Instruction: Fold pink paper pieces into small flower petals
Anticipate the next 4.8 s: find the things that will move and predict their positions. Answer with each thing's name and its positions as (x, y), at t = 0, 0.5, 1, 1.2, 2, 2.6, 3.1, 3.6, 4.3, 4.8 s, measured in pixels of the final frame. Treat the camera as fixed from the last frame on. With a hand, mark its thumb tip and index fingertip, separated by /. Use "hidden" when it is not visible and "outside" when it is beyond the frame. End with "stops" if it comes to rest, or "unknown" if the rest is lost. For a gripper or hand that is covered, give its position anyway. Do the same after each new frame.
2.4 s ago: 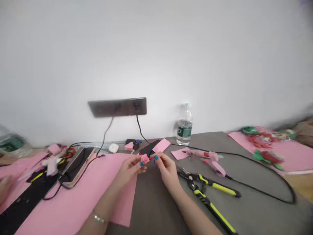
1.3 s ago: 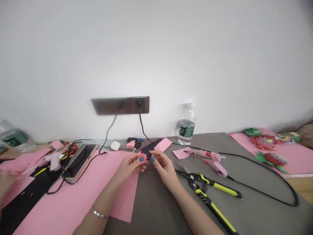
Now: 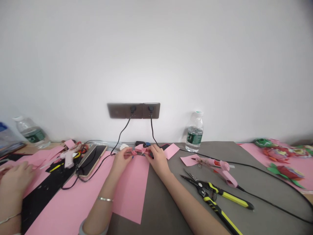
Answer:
small folded pink paper piece: (145, 153) (144, 153) (144, 152) (144, 153) (156, 161) (156, 160) (154, 157) (155, 162) (154, 161) (154, 163)
left hand: (133, 156)/(134, 150) (142, 156)/(143, 153) (142, 154)/(140, 154) (143, 153)/(141, 150) (156, 167)/(157, 160) (153, 160)/(151, 165) (153, 159)/(152, 158) (152, 160)/(154, 157) (151, 161)/(153, 162) (154, 160)/(152, 162)
right hand: (148, 152)/(147, 153) (147, 154)/(146, 155) (150, 153)/(146, 150) (149, 153)/(148, 155) (158, 158)/(159, 159) (159, 156)/(157, 155) (156, 158)/(157, 162) (156, 159)/(156, 160) stops

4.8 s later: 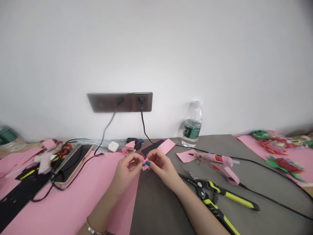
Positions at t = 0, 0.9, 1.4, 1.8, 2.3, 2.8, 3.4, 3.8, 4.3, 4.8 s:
small folded pink paper piece: (145, 164) (146, 163) (146, 164) (146, 163) (146, 163) (145, 164) (144, 165) (148, 158) (146, 160) (145, 162)
left hand: (144, 160)/(143, 163) (144, 162)/(142, 161) (139, 162)/(143, 160) (140, 160)/(144, 157) (144, 161)/(147, 159) (145, 162)/(144, 156) (145, 161)/(139, 160) (145, 160)/(143, 160) (144, 161)/(139, 157) (142, 159)/(138, 152)
right hand: (147, 161)/(148, 159) (148, 159)/(149, 161) (149, 159)/(150, 161) (147, 161)/(149, 163) (147, 160)/(148, 161) (147, 161)/(149, 161) (146, 163)/(146, 163) (151, 156)/(151, 157) (147, 159)/(149, 161) (146, 163)/(149, 161)

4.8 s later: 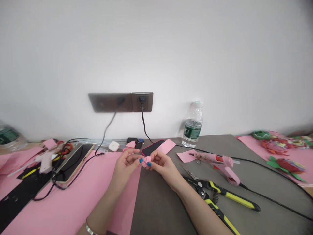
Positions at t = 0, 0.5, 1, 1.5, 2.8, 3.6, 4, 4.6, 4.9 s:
left hand: (143, 158)/(138, 152) (143, 157)/(143, 161) (143, 163)/(142, 160) (142, 166)/(143, 167) (145, 160)/(144, 159) (145, 158)/(141, 160) (140, 152)/(144, 151) (144, 160)/(144, 155) (144, 157)/(145, 155)
right hand: (147, 163)/(150, 161) (147, 162)/(148, 162) (151, 163)/(147, 167) (148, 165)/(147, 169) (149, 158)/(149, 160) (147, 161)/(149, 164) (153, 159)/(150, 164) (149, 160)/(148, 163) (152, 159)/(148, 162)

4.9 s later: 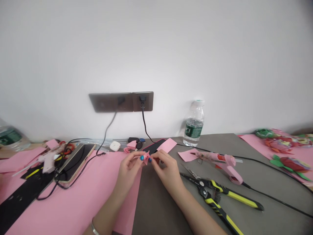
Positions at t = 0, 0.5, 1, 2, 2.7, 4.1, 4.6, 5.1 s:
left hand: (145, 157)/(146, 154) (145, 157)/(146, 155) (149, 161)/(148, 158) (145, 158)/(146, 156) (144, 161)/(150, 159) (145, 160)/(148, 158) (146, 157)/(147, 154) (147, 156)/(149, 152)

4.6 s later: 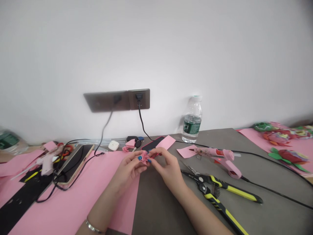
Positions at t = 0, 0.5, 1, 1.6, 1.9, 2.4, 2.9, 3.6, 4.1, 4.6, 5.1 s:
left hand: (144, 156)/(145, 153) (144, 155)/(147, 150) (148, 162)/(147, 151) (148, 159)/(149, 156) (146, 157)/(147, 154) (148, 159)/(148, 155) (145, 156)/(146, 153) (147, 158)/(148, 154) (147, 160)/(148, 153) (147, 160)/(148, 155) (143, 156)/(146, 161)
right hand: (151, 157)/(149, 154) (150, 157)/(147, 156) (153, 156)/(150, 153) (152, 157)/(148, 157) (152, 157)/(150, 159) (150, 159)/(148, 161) (150, 159)/(149, 161) (151, 156)/(151, 160) (149, 158)/(150, 162) (149, 158)/(151, 161) (149, 160)/(147, 162)

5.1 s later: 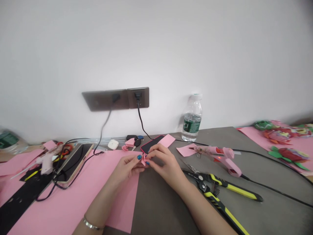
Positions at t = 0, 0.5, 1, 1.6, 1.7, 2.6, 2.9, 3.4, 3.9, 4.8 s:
left hand: (142, 155)/(146, 160) (148, 159)/(150, 155) (148, 161)/(150, 154) (145, 161)/(148, 153) (144, 163)/(149, 155) (146, 157)/(149, 154) (145, 156)/(150, 153) (148, 163)/(151, 152) (146, 157)/(146, 148) (143, 154)/(146, 158)

